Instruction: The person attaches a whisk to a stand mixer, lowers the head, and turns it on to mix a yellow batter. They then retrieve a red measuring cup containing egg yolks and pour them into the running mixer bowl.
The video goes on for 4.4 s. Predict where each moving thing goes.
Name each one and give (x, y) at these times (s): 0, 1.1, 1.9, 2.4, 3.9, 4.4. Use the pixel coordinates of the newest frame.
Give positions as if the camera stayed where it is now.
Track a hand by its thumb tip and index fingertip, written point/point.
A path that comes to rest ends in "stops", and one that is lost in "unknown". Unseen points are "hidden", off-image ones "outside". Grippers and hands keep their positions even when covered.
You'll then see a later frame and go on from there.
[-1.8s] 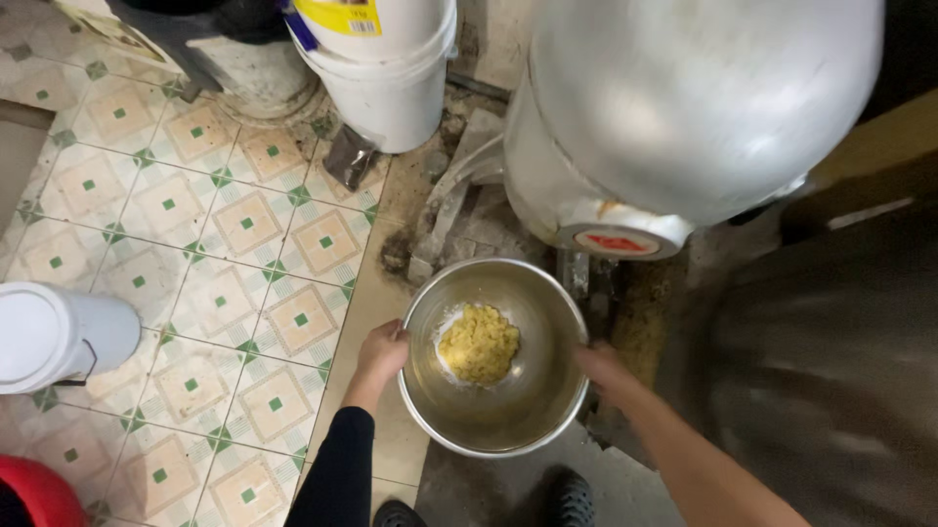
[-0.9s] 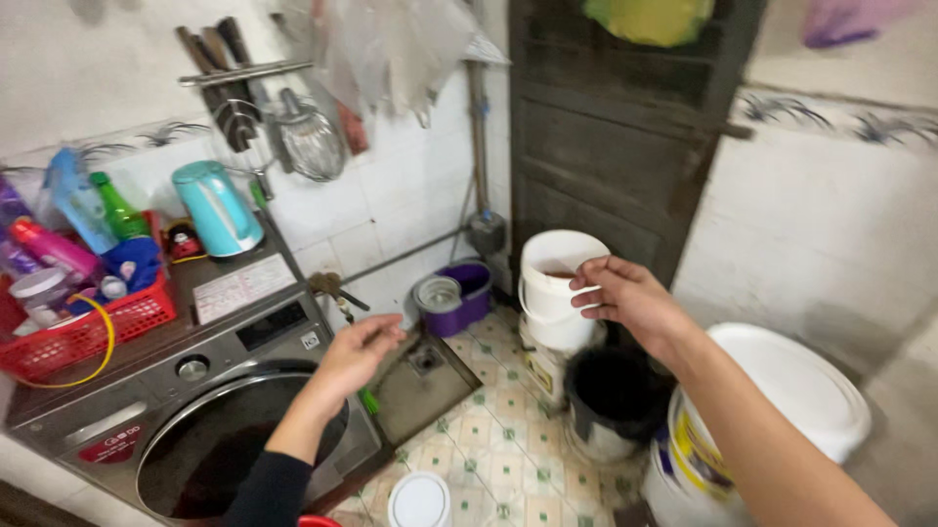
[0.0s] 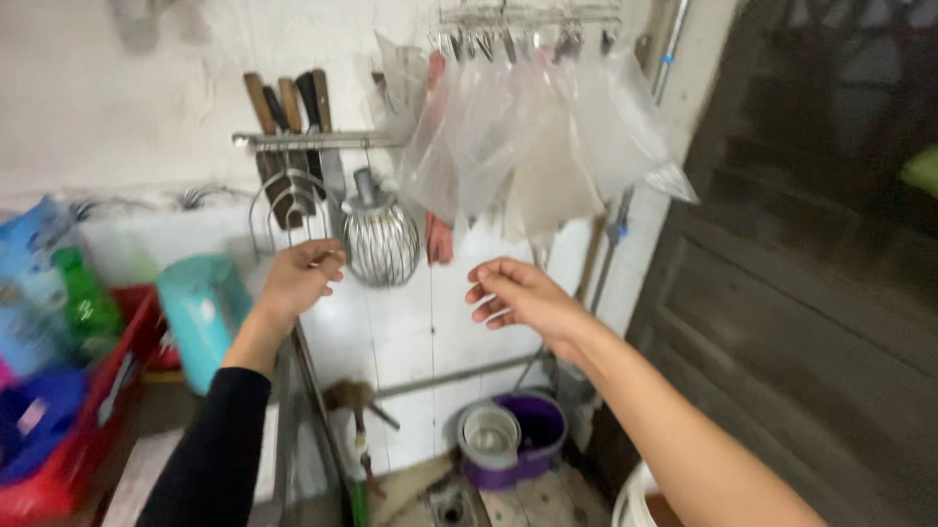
wire whisk attachment: (380, 234) (379, 262) (582, 490) outside hidden outside
left hand: (338, 254)/(339, 245) (367, 188)/(355, 195) (633, 460)/(599, 453) outside unknown
right hand: (482, 271)/(472, 281) (465, 257)/(461, 270) outside outside unknown

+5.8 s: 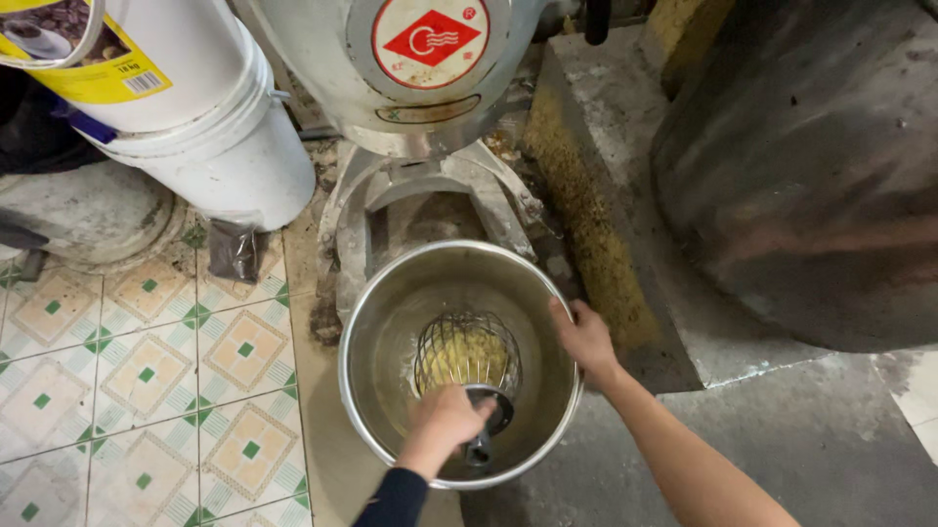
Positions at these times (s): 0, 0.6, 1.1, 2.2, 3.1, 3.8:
steel mixing bowl with yellow batter: (460, 363) (435, 350) (410, 259) (420, 213) (420, 197) (397, 187)
wire whisk attachment: (467, 378) (430, 232) (430, 232) (430, 232) (430, 232) (422, 214)
left hand: (489, 400)/(462, 412) (338, 344)/(336, 343) (307, 246)/(308, 245) (291, 173)/(282, 172) (297, 172)/(287, 174) (439, 229)/(398, 246)
right hand: (554, 297)/(558, 316) (557, 312)/(551, 317) (565, 214)/(546, 229) (544, 148)/(536, 150) (535, 144)/(530, 161) (491, 133)/(502, 123)

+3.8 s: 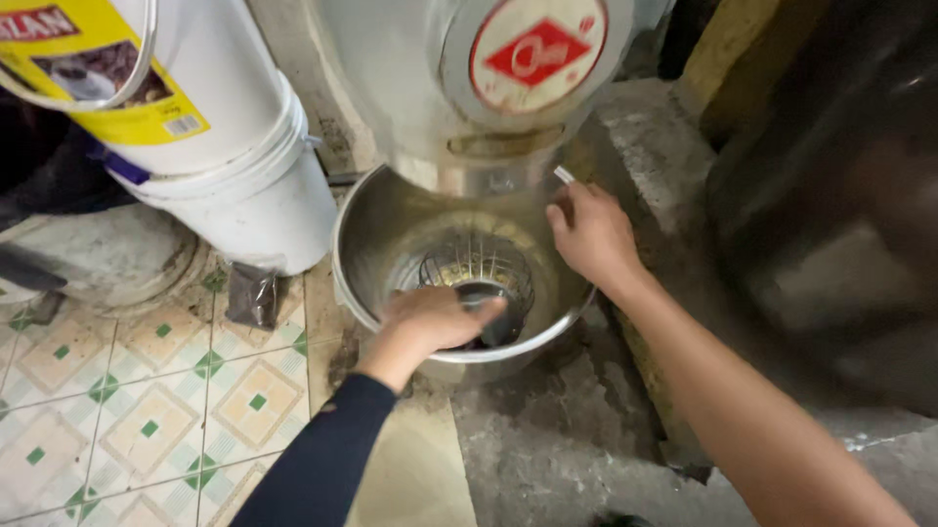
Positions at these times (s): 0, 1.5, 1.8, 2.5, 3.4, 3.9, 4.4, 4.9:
steel mixing bowl with yellow batter: (466, 274) (604, 218) stops
wire whisk attachment: (475, 290) (473, 264) (474, 258) (477, 246) (445, 221) (445, 221) hidden hidden
left hand: (497, 310)/(448, 325) (422, 232)/(433, 236) (429, 232)/(438, 231) (418, 212)/(431, 209) (356, 234)/(343, 189) outside unknown
right hand: (554, 210)/(563, 199) (505, 213)/(499, 213) (495, 187)/(485, 189) (508, 169)/(504, 176) (408, 248)/(413, 229) outside unknown

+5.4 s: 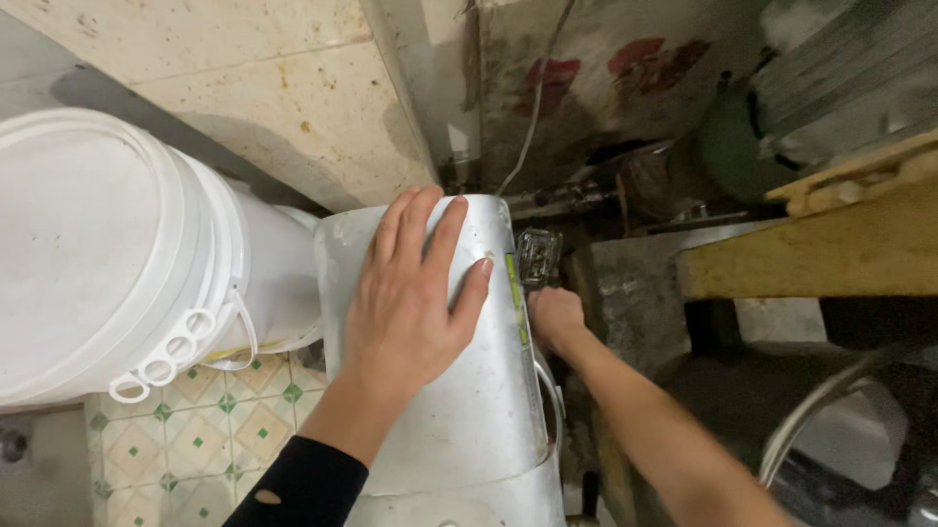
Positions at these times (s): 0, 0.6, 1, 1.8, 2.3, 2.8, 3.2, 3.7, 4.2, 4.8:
mixer bowl-lift crank handle: (533, 310) (543, 295) (545, 309) (541, 310) (539, 287) (528, 286) (534, 305) (533, 298) (525, 275) (534, 309)
right hand: (532, 321)/(538, 313) (543, 306)/(550, 294) (546, 307)/(551, 307) (542, 307)/(548, 302) (542, 303)/(552, 292) (532, 301)/(540, 290) (539, 314)/(544, 308) (534, 294)/(540, 296) (530, 272)/(532, 279) (541, 305)/(544, 309)

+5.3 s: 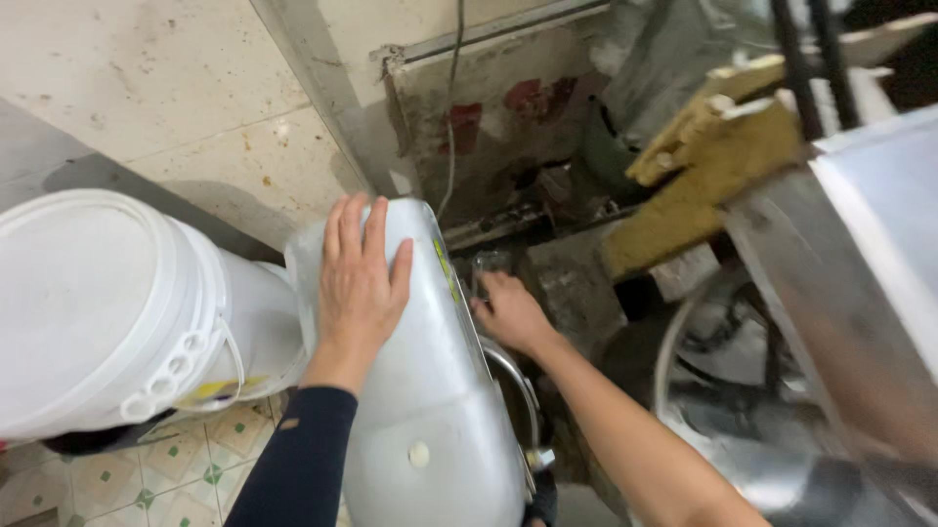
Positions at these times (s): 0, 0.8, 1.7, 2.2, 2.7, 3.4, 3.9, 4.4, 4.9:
black mixer speed lever: (544, 483) (542, 432) (581, 507) (581, 507) (585, 497) (564, 474) stops
left hand: (403, 238)/(376, 198) (508, 459)/(449, 396) (512, 451)/(464, 390) (512, 452)/(463, 389) (520, 452)/(473, 387) (518, 451)/(471, 386) stops
right hand: (472, 300)/(478, 270) (535, 447)/(543, 442) (534, 373)/(527, 348) (536, 376)/(534, 350) (559, 446)/(556, 450) (545, 424)/(540, 432) stops

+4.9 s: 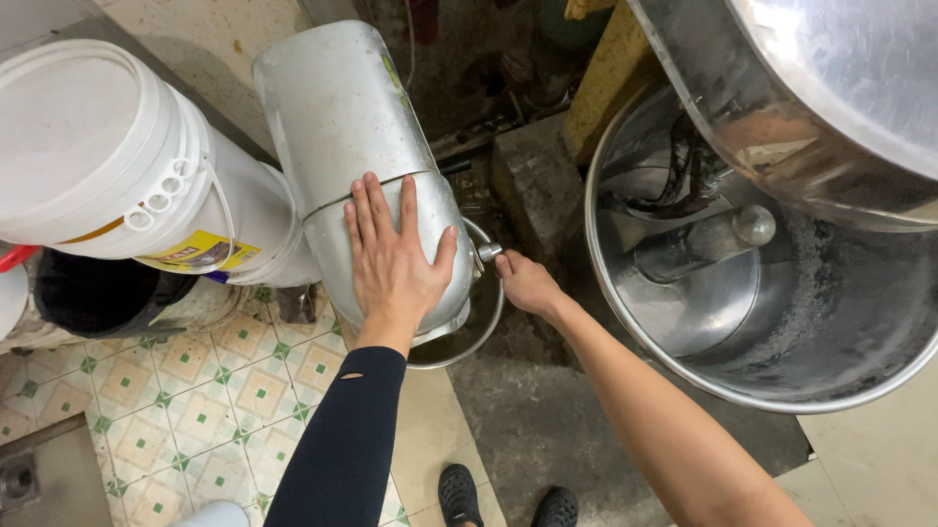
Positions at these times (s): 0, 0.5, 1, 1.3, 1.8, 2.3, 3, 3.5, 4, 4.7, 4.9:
black mixer speed lever: (507, 266) (508, 266) (504, 264) (503, 261) (502, 257) (502, 256) (519, 267) (516, 212) hidden hidden hidden
right hand: (498, 255)/(502, 272) (497, 257)/(499, 273) (492, 246)/(493, 277) (492, 248)/(496, 279) (488, 251)/(495, 279) (487, 247)/(504, 285) (508, 273)/(487, 274) (487, 199)/(510, 205) outside outside outside

